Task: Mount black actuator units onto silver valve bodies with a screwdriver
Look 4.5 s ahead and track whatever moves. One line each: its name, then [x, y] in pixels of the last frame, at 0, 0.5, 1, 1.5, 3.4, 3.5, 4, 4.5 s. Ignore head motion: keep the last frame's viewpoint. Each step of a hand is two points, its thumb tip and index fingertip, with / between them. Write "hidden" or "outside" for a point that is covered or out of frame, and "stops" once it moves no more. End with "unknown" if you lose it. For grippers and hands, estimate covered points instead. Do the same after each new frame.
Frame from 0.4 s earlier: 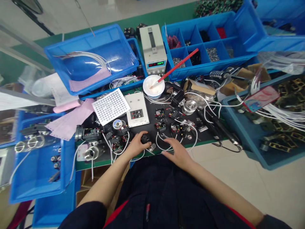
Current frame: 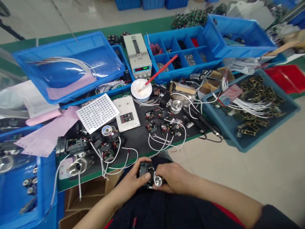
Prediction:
black actuator with white cable: [145, 171] [138, 141] [130, 136] stops
silver valve body with black mount: [157, 181] [186, 143] [185, 146] [192, 158] [211, 184] [224, 177] [187, 149] [197, 135]
left hand: [150, 173]/[150, 162] [144, 142]/[142, 137] [175, 141]/[173, 142] [187, 151]/[183, 154] [216, 179]/[211, 178] [224, 173]/[218, 171] [184, 142]/[180, 146] [176, 130]/[174, 133]
right hand: [154, 188]/[156, 181] [182, 145]/[184, 142] [181, 150]/[183, 145] [189, 160]/[190, 156] [209, 185]/[211, 179] [215, 178]/[216, 170] [185, 152]/[182, 143] [195, 139]/[191, 133]

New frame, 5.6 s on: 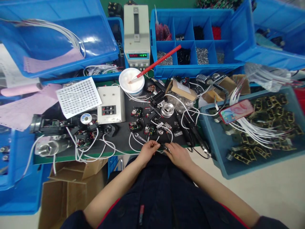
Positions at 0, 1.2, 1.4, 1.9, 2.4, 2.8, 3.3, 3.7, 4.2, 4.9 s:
silver valve body with black mount: [163, 149] [174, 150] [169, 145] [154, 138] [153, 139] [154, 139] [154, 140] [155, 139] [160, 142] [155, 144]
black-handled pliers: hidden hidden hidden hidden hidden hidden hidden hidden [173, 134] [167, 144]
left hand: [160, 144]/[158, 146] [153, 147]/[153, 148] [156, 141]/[157, 138] [145, 136]/[146, 132] [149, 140]/[151, 134] [150, 144]/[158, 141] [156, 145]/[155, 136] [156, 131]/[157, 127] [164, 144]/[163, 137] [159, 149]/[157, 140]
right hand: [165, 150]/[165, 146] [173, 151]/[173, 149] [167, 146]/[168, 143] [154, 143]/[155, 138] [166, 133]/[166, 135] [166, 134]/[170, 134] [172, 135]/[174, 139] [167, 137]/[169, 139] [176, 128]/[169, 136] [173, 147]/[163, 141]

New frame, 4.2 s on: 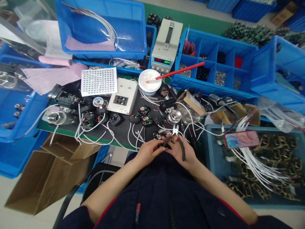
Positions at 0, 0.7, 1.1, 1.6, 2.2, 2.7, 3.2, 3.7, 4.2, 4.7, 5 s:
silver valve body with black mount: [160, 145] [154, 146] [153, 145] [150, 144] [153, 139] [160, 137] [160, 139] [161, 138] [161, 137] [162, 143] [162, 154]
black-handled pliers: [175, 141] [166, 149] [164, 147] [182, 140] [160, 140] [167, 143] [170, 140] [171, 137] [174, 136] [172, 141] [175, 151]
left hand: [163, 148]/[164, 141] [156, 151]/[156, 143] [155, 151]/[156, 143] [153, 147]/[154, 141] unknown
right hand: [180, 135]/[171, 141] [171, 154]/[163, 145] [170, 152]/[162, 143] [178, 144]/[173, 132] [163, 142]/[159, 136] [166, 144]/[164, 141] [172, 141]/[167, 137] [172, 139]/[168, 136] [178, 138]/[173, 133] [175, 143]/[169, 140] [179, 154]/[173, 151]

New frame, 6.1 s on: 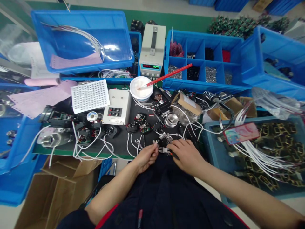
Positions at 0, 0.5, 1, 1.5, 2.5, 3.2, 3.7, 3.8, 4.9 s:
silver valve body with black mount: hidden [165, 152] [166, 146] [163, 189] [142, 175] [161, 187] [141, 190] [141, 184] hidden
silver valve body with black mount: hidden hidden hidden [175, 151] [175, 151] [175, 151] [175, 151] [175, 151] [168, 145]
black-handled pliers: [170, 151] [163, 135] [176, 149] [179, 177] [243, 151] [180, 184] [241, 142] [245, 141] hidden
left hand: [156, 142]/[158, 152] [153, 141]/[153, 141] [169, 151]/[168, 143] [161, 187]/[170, 191] [152, 185]/[146, 182] [169, 206]/[160, 194] [152, 196]/[146, 193] [151, 190]/[145, 188] [137, 154]/[140, 157]
right hand: [172, 153]/[167, 148] [161, 137]/[162, 133] [170, 151]/[172, 146] [182, 175]/[172, 169] [231, 156]/[222, 144] [187, 181]/[180, 177] [229, 152]/[221, 149] [236, 145]/[228, 141] [167, 144]/[165, 139]

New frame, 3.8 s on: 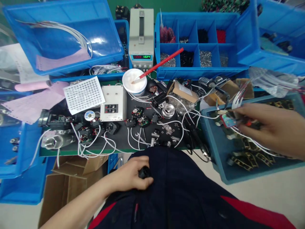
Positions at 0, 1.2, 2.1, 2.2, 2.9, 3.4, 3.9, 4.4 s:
silver valve body with black mount: [154, 137] [154, 137] [154, 137] [154, 137] [154, 137] [154, 137] [156, 129] [154, 142]
silver valve body with black mount: [144, 172] hidden hidden hidden [149, 139] [169, 144] hidden hidden
silver valve body with black mount: [174, 139] [168, 135] [169, 144] [170, 144] [177, 136] [174, 141] [175, 127] [170, 127]
left hand: [153, 176]/[147, 175] [138, 146]/[141, 149] [150, 140]/[149, 130] [150, 139]/[149, 130] [157, 142]/[152, 137] [172, 145]/[167, 134] [159, 131]/[154, 129] [155, 150]/[155, 140]
right hand: [230, 126]/[222, 124] [166, 134]/[164, 130] [167, 150]/[166, 140] [169, 148]/[167, 139] [178, 131]/[170, 128] [172, 137]/[167, 138] [175, 130]/[174, 126] [170, 128]/[169, 124]

